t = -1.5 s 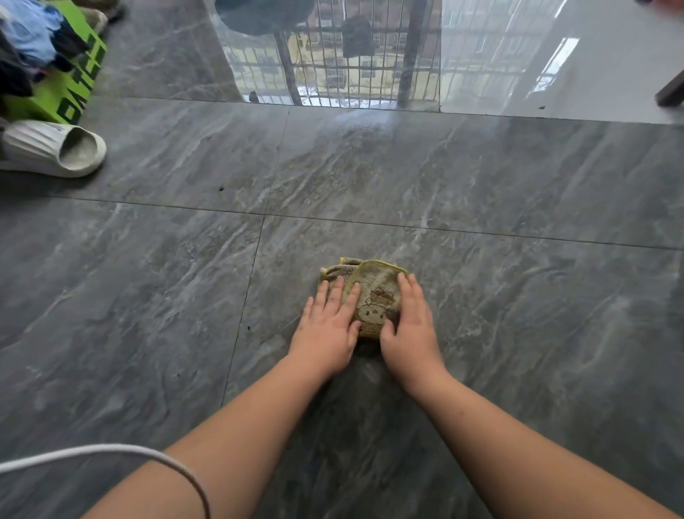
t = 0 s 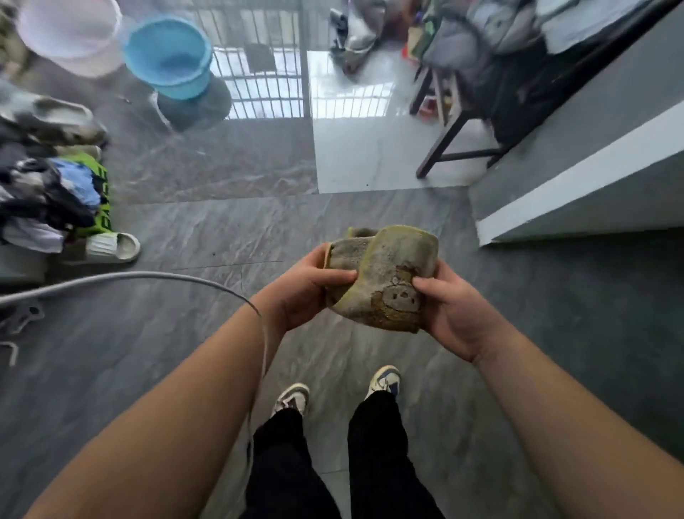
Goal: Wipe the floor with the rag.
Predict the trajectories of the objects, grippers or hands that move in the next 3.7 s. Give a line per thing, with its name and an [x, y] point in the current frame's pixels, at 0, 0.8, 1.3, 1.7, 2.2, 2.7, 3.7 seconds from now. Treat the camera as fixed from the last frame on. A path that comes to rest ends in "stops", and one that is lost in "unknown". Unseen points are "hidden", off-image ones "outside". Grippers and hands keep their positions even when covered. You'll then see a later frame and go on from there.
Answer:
yellow-edged cartoon rag: [382, 278] hidden hidden hidden hidden hidden outside

